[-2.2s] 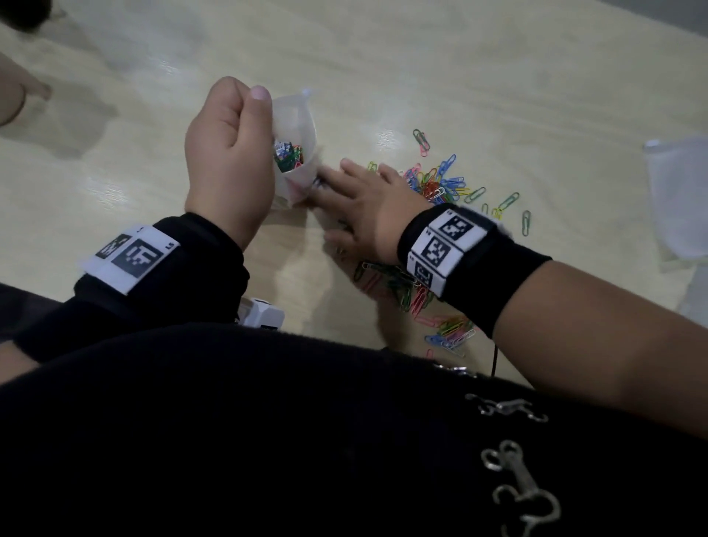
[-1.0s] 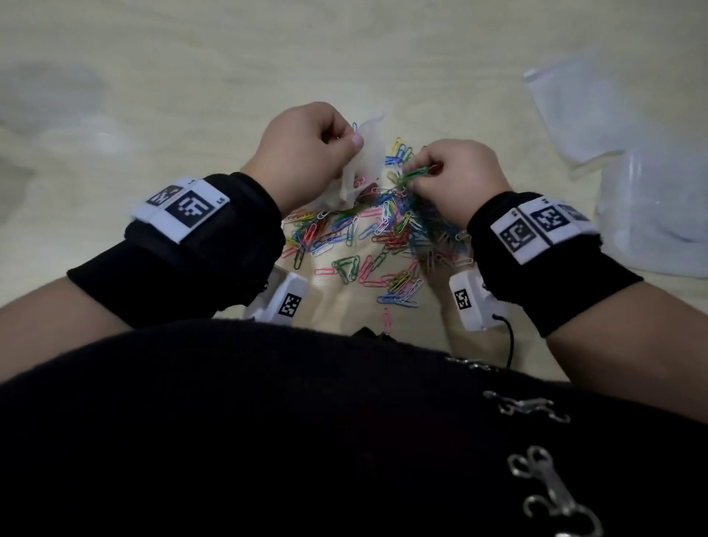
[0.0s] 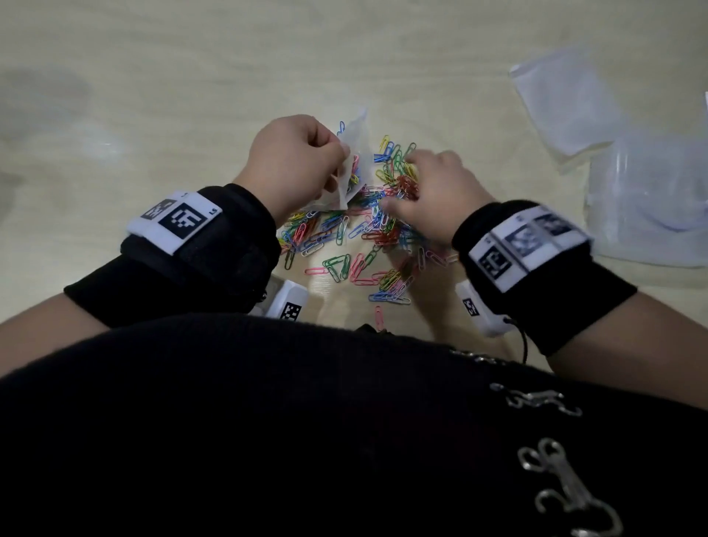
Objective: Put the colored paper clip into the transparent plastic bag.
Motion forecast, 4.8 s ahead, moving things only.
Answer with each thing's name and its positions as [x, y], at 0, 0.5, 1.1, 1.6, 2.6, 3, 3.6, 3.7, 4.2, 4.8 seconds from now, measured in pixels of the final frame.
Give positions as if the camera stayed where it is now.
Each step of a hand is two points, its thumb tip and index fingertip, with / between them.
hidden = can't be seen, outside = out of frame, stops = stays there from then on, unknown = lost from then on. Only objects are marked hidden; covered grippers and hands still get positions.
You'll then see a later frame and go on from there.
small translucent plastic bag: [350, 166] [348, 167] [354, 170] [353, 169] [352, 170] [348, 173] [335, 153] [337, 153] [347, 163] [343, 162]
bunch of colored paper clips: [387, 210] [393, 212] [376, 163] [381, 226] [402, 154] [362, 170] [360, 212] [365, 211] [395, 164] [368, 234]
left hand: [339, 145]/[339, 159] [346, 147]/[343, 158] [353, 158]/[353, 163] [340, 152]/[345, 158] [341, 162]/[339, 163] [343, 159]/[341, 161] [317, 130]/[322, 132] [319, 132]/[324, 131] [341, 145]/[338, 147] [329, 141]/[331, 145]
right hand: [382, 200]/[406, 159] [412, 202]/[405, 190] [369, 154]/[368, 153] [418, 223]/[457, 196] [389, 169]/[395, 163] [364, 149]/[354, 149] [372, 210]/[367, 178] [392, 205]/[381, 187] [383, 154]/[390, 153] [396, 144]/[378, 132]

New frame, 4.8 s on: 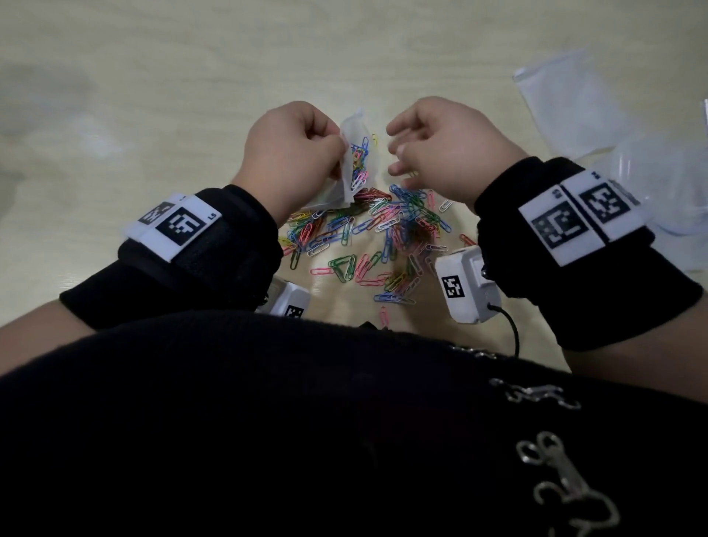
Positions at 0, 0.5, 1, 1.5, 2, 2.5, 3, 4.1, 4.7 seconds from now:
small translucent plastic bag: [353, 163] [351, 162] [353, 162] [359, 169] [361, 178] [361, 176] [358, 178] [350, 161] [338, 159]
bunch of colored paper clips: [376, 235] [383, 238] [397, 234] [396, 228] [386, 219] [419, 161] [376, 228] [393, 179] [354, 230]
left hand: [339, 142]/[341, 146] [331, 140]/[339, 145] [333, 143]/[338, 147] [343, 154]/[346, 160] [349, 162]/[352, 166] [356, 157]/[356, 164] [357, 160]/[358, 163] [336, 137]/[335, 138] [322, 135]/[327, 138]
right hand: [405, 146]/[388, 134] [380, 321]/[409, 297] [403, 286]/[445, 279] [424, 249]/[474, 216] [390, 231]/[402, 203] [407, 180]/[417, 169] [394, 149]/[371, 127] [387, 180]/[394, 170] [372, 107]/[357, 95]

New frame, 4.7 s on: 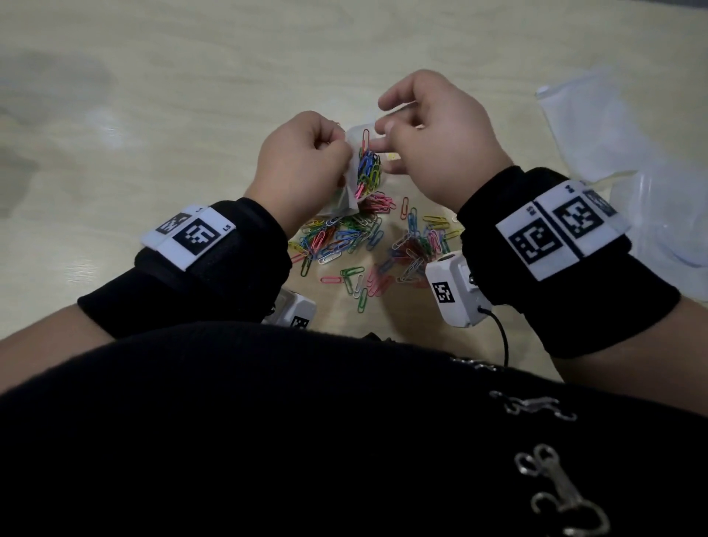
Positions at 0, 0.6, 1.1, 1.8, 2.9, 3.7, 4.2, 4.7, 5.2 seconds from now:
small translucent plastic bag: [360, 172] [275, 133] [260, 138] [289, 156] [370, 202] [355, 188] [358, 188] [357, 184] [350, 191]
bunch of colored paper clips: [371, 244] [347, 210] [335, 238] [376, 208] [415, 196] [400, 242] [395, 234] [401, 223] [387, 231]
left hand: [345, 147]/[350, 150] [240, 96]/[241, 98] [221, 90]/[225, 98] [264, 109]/[265, 117] [364, 185]/[361, 189] [345, 162]/[343, 167] stops
right hand: [398, 121]/[383, 108] [352, 163]/[354, 152] [313, 213]/[306, 174] [360, 266]/[343, 243] [397, 192]/[406, 186] [429, 207]/[444, 184] [387, 271]/[421, 223] [414, 214]/[417, 206] [377, 168]/[365, 150]

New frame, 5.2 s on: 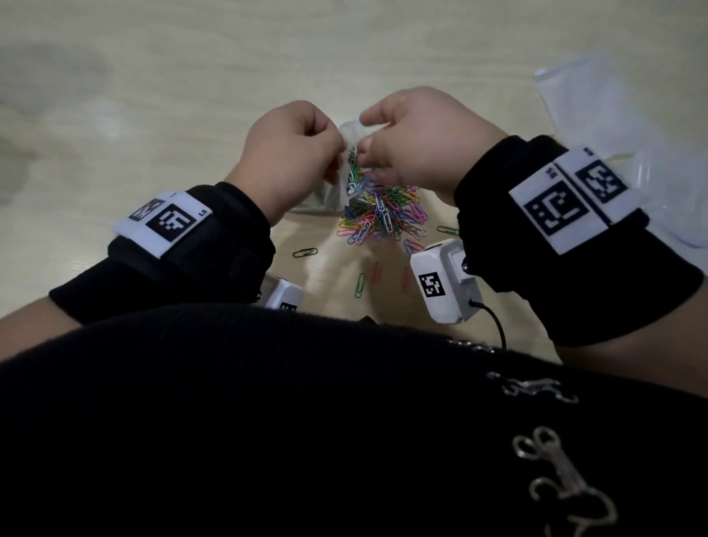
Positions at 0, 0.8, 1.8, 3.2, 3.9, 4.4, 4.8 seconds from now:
small translucent plastic bag: [343, 172] [294, 138] [363, 161] [347, 161] [358, 171] [343, 170] [311, 144]
bunch of colored paper clips: [382, 213] [360, 215] [393, 154] [396, 218] [420, 183] [357, 164] [371, 210]
left hand: [342, 141]/[340, 147] [264, 86]/[271, 97] [360, 129]/[357, 129] [337, 129]/[337, 132] [348, 148]/[346, 149] [335, 133]/[331, 139] [287, 99]/[288, 109]
right hand: [370, 148]/[358, 132] [341, 240]/[325, 188] [384, 129]/[385, 129] [371, 250]/[428, 206] [412, 183]/[418, 179] [367, 141]/[354, 138] [385, 165]/[409, 152]

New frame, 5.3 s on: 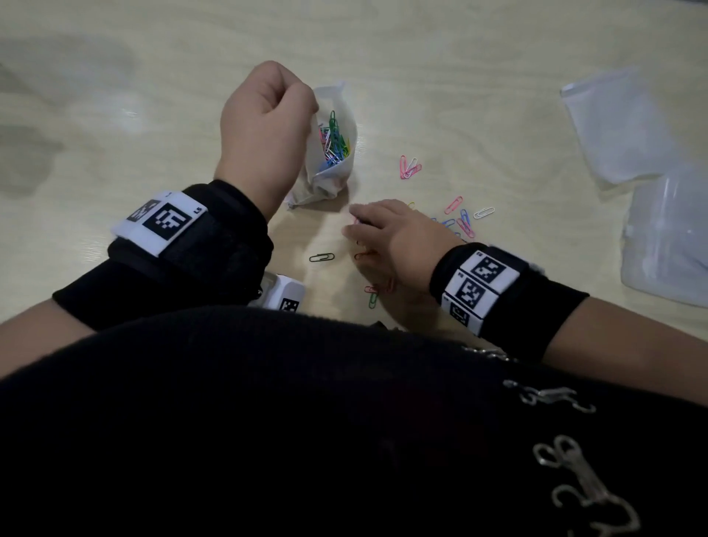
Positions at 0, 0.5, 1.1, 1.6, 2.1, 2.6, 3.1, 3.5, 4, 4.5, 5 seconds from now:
small translucent plastic bag: [329, 146] [348, 160] [351, 168] [330, 149] [324, 148] [358, 173] [394, 189] [401, 191] [401, 195] [381, 176] [371, 170]
bunch of colored paper clips: [426, 221] [407, 212] [365, 157] [415, 217] [437, 229] [437, 226] [413, 235] [434, 230] [437, 188] [426, 235] [406, 235]
left hand: [308, 97]/[306, 107] [341, 119]/[337, 126] [340, 136]/[337, 144] [305, 104]/[304, 118] [303, 102]/[300, 105] [348, 130]/[348, 137] [391, 155]/[390, 158] [405, 156]/[403, 159] [402, 163]/[396, 169] [371, 129]/[366, 138] [353, 123]/[349, 130]
right hand: [364, 262]/[353, 236] [397, 206]/[393, 200] [373, 143]/[364, 127] [403, 175]/[417, 167] [338, 286]/[309, 263] [431, 272]/[413, 269] [415, 250]/[440, 208] [454, 217]/[451, 214] [435, 162]/[438, 174] [436, 204]/[468, 196] [412, 242]/[412, 241]

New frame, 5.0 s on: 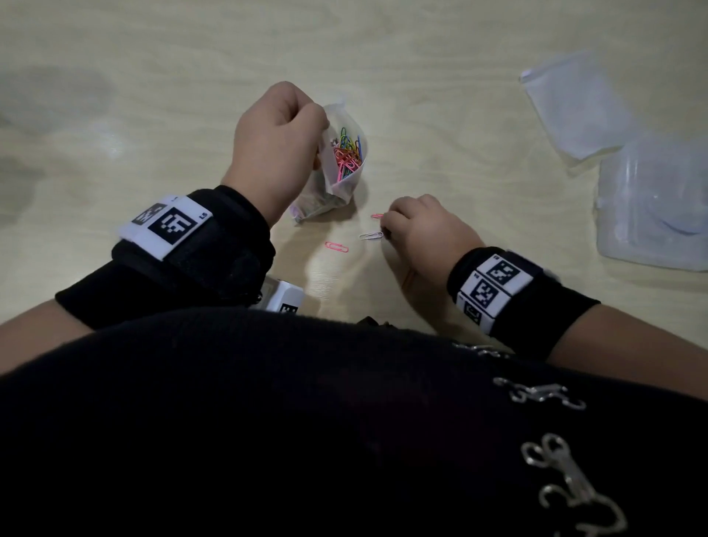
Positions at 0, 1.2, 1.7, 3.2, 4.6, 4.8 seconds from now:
small translucent plastic bag: [338, 163] [334, 156] [329, 152] [401, 184] stops
bunch of colored paper clips: [385, 227] [417, 256] hidden [461, 163] [457, 206] [453, 164]
left hand: [316, 119]/[313, 126] [311, 111]/[309, 115] [307, 108]/[305, 112] [401, 142]/[397, 148] [387, 140]/[385, 146] [388, 144]/[388, 149]
right hand: [390, 232]/[392, 232] [380, 192]/[372, 194] [365, 272]/[373, 199] [447, 157]/[448, 157] [452, 200]/[447, 196] [439, 160]/[445, 153]

